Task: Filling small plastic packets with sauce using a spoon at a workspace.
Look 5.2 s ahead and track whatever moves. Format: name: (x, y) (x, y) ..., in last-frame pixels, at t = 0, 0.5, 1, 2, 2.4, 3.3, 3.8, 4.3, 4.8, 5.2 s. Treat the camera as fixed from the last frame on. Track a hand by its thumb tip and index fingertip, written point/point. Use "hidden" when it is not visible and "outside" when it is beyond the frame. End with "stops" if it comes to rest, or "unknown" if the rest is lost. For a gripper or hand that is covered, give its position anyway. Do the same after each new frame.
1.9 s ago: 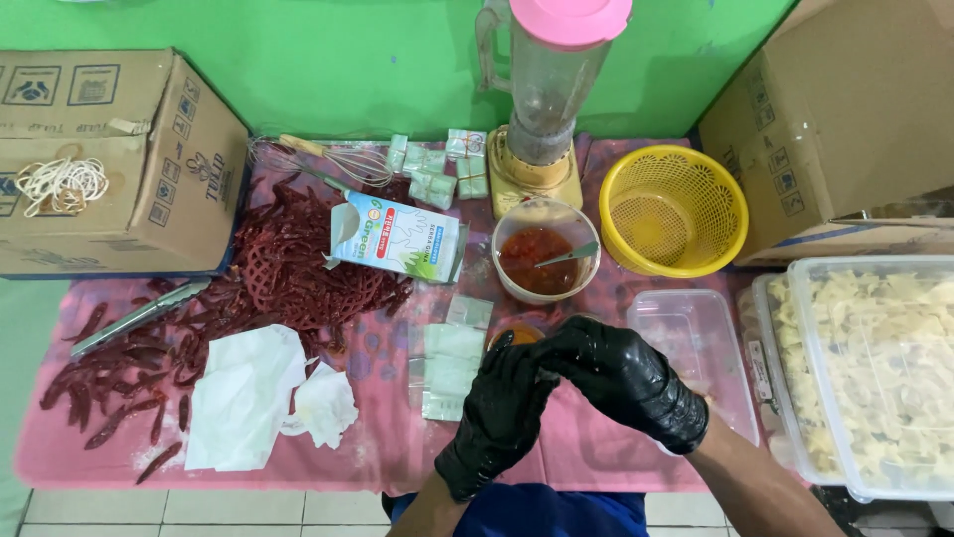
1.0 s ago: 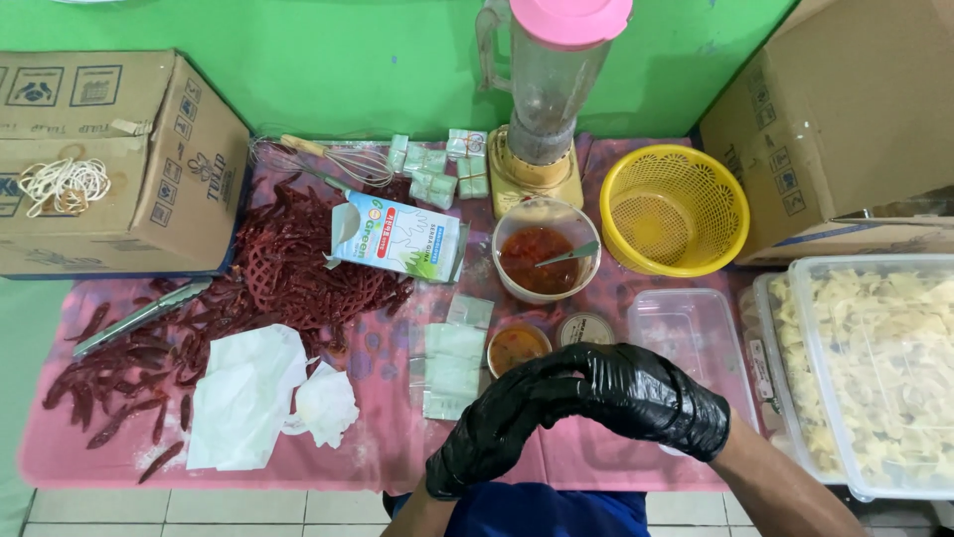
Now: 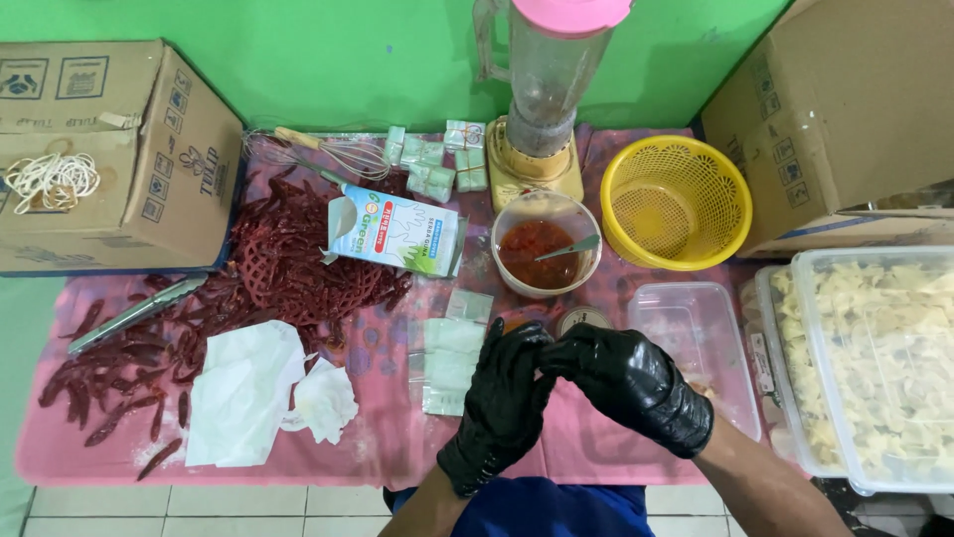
small clear plastic sauce packet: (540, 373) (544, 374) (557, 364) (547, 381) (558, 411) (547, 377) (560, 382) (554, 375) (548, 365) (523, 356)
left hand: (545, 374)/(547, 345) (545, 385)/(543, 361) (534, 392)/(537, 389) (502, 381)/(509, 389) (507, 383)/(514, 386) (522, 393)/(543, 397) (553, 392)/(550, 392) (541, 375)/(535, 358) (539, 358)/(537, 360) (523, 351)/(518, 363)
right hand: (575, 359)/(547, 357) (569, 356)/(556, 347) (585, 362)/(573, 335) (566, 371)/(551, 354) (571, 412)/(557, 412) (601, 349)/(565, 346) (595, 349)/(575, 351) (559, 355)/(546, 353) (540, 371)/(535, 364) (538, 384)/(540, 371)

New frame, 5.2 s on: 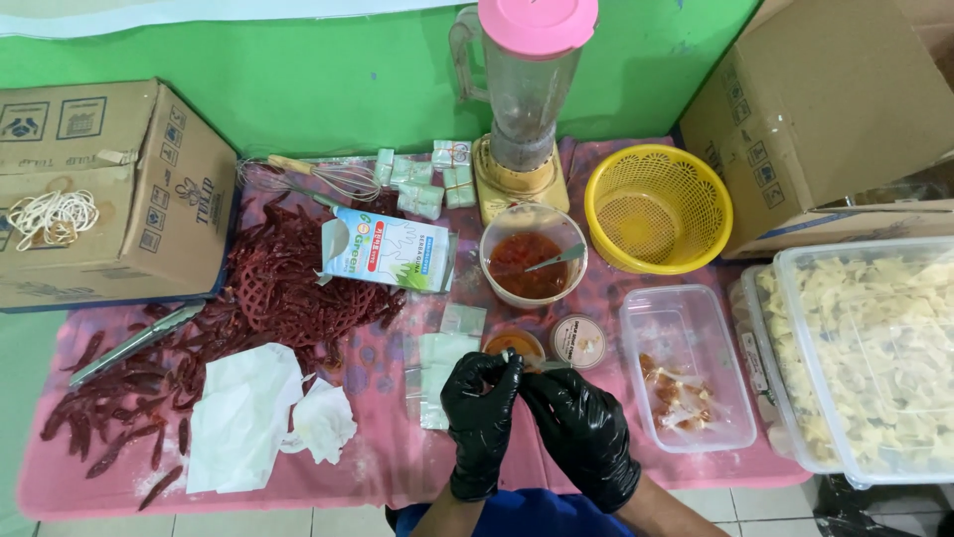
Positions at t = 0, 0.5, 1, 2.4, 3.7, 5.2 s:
small clear plastic sauce packet: (514, 362) (531, 377) (518, 374) (521, 406) (527, 386) (549, 406)
left hand: (514, 358)/(510, 370) (535, 385)/(526, 379) (520, 379)/(513, 378) (522, 399)/(517, 394) (529, 394)/(525, 393) (551, 408)/(546, 403)
right hand: (529, 389)/(531, 376) (544, 373)/(537, 382) (534, 386)/(532, 368) (533, 396)/(533, 401) (541, 382)/(536, 381) (569, 376)/(561, 381)

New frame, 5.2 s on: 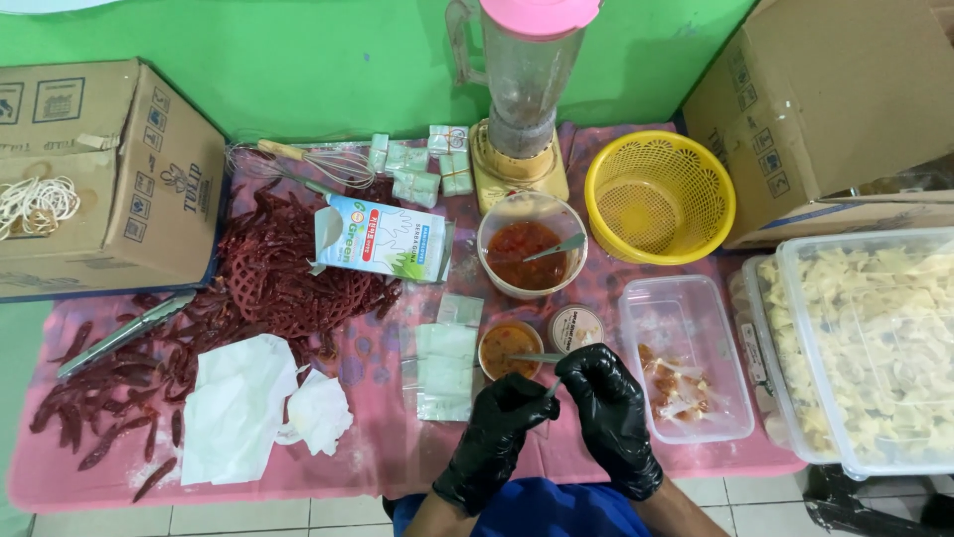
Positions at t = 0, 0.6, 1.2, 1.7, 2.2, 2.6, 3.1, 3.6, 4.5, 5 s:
small clear plastic sauce packet: (549, 400) (543, 377) (541, 368) (538, 383) (541, 388) (539, 389) (532, 400) (541, 398) (549, 376) (548, 374)
left hand: (551, 401)/(546, 396) (540, 391)/(539, 383) (521, 383)/(527, 372) (530, 390)/(527, 388) (542, 398)/(537, 379) (534, 394)/(523, 376) (533, 406)/(534, 388) (545, 404)/(535, 392) (538, 393)/(525, 362) (541, 382)/(542, 374)
right hand: (570, 370)/(562, 375) (582, 370)/(560, 336) (542, 380)/(532, 373) (556, 380)/(553, 364) (558, 378)/(554, 383) (559, 383)/(559, 375) (542, 411)/(540, 398) (550, 398)/(557, 395) (549, 387)/(539, 382) (557, 384)/(553, 374)

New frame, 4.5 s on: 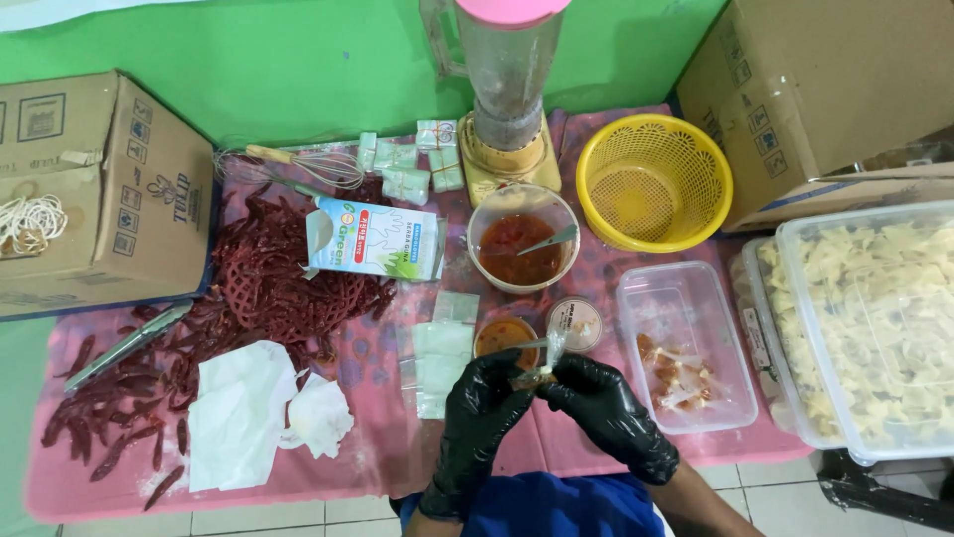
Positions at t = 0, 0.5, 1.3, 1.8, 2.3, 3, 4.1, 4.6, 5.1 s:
small clear plastic sauce packet: (541, 373) (540, 372) (565, 373) (673, 345) hidden hidden hidden hidden hidden
round translucent sauce tub: (523, 237) (523, 237) (523, 237) (523, 237) (523, 237) (523, 237) (521, 236) (525, 241) (505, 248)
long metal spoon: (547, 242) (547, 242) (547, 242) (547, 242) (545, 244) (513, 249) (528, 245) (538, 241) (543, 251)
small metal spoon: (528, 345) (528, 345) (528, 345) (528, 345) (537, 344) (508, 352) (527, 369) stops
left hand: (531, 391)/(517, 360) (534, 380)/(535, 371) (555, 400)/(554, 389) (452, 342)/(452, 356) (529, 366)/(516, 342) (549, 381)/(556, 363) (483, 213)/(473, 219) (490, 225)/(481, 229) (452, 235)/(441, 247)
right hand: (542, 385)/(533, 379) (550, 381)/(546, 370) (568, 372)/(568, 385) (696, 369)/(695, 353) (574, 254)/(573, 233) (526, 241)/(531, 232) (552, 230)/(553, 227) (570, 227)/(566, 219) (598, 255)/(593, 238)

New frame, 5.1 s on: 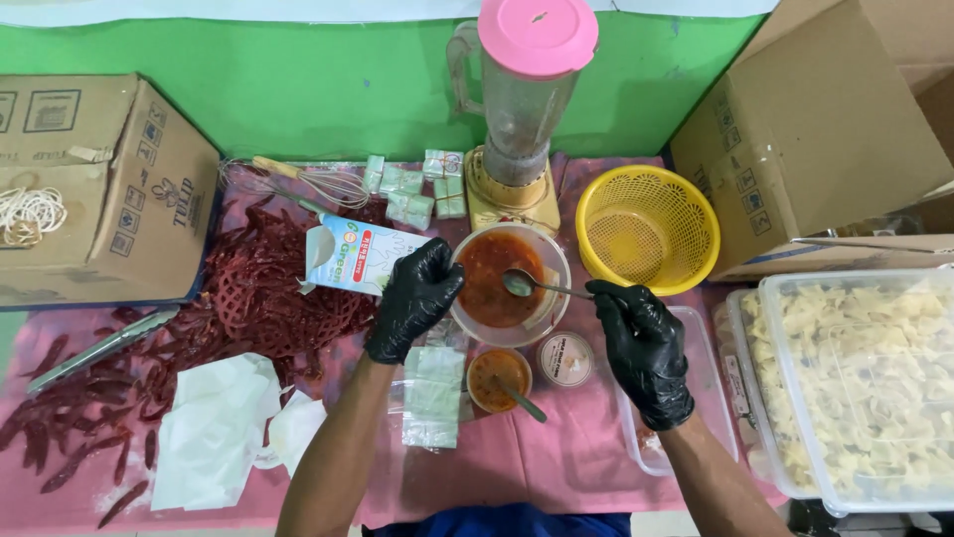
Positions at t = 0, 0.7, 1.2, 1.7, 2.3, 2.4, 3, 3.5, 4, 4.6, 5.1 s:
round translucent sauce tub: (510, 282) (501, 312) stops
long metal spoon: (549, 288) (530, 316) (529, 322) (528, 319) (523, 336) (523, 339) (524, 364) (526, 382) (536, 407) (539, 416) (548, 343)
left hand: (458, 265)/(447, 276) (454, 310)/(443, 313) (457, 312)/(443, 300) (459, 317)/(444, 302) (454, 318)/(444, 308) (447, 319)/(441, 323) (449, 319)/(441, 338) stops
right hand: (602, 297)/(598, 280) (570, 336)/(561, 319) (574, 347)/(567, 331) (557, 354)/(548, 333) (564, 369)/(553, 350) (567, 373)/(556, 352) (574, 394)/(565, 377) (582, 424)/(574, 408) (595, 450)/(581, 438) (602, 463)/(588, 450) (596, 391)/(590, 378)

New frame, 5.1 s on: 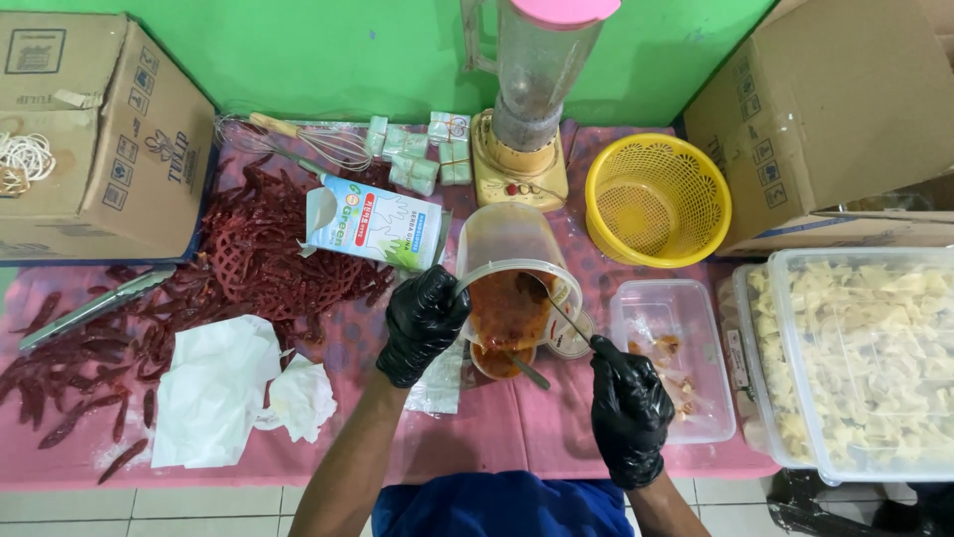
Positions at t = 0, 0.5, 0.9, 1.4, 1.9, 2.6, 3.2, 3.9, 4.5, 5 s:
long metal spoon: (559, 309) (541, 321) (544, 332) (548, 355) (561, 314) (548, 329) (553, 364) (546, 322) (550, 354) (577, 335)
right hand: (605, 357)/(601, 344) (601, 346)/(589, 329) (616, 356)/(600, 340) (623, 391)/(606, 380) (621, 365)/(609, 346) (619, 355)/(602, 340) (627, 401)/(610, 391) (613, 349)/(597, 333) (624, 382)/(607, 367) (632, 390)/(626, 377)

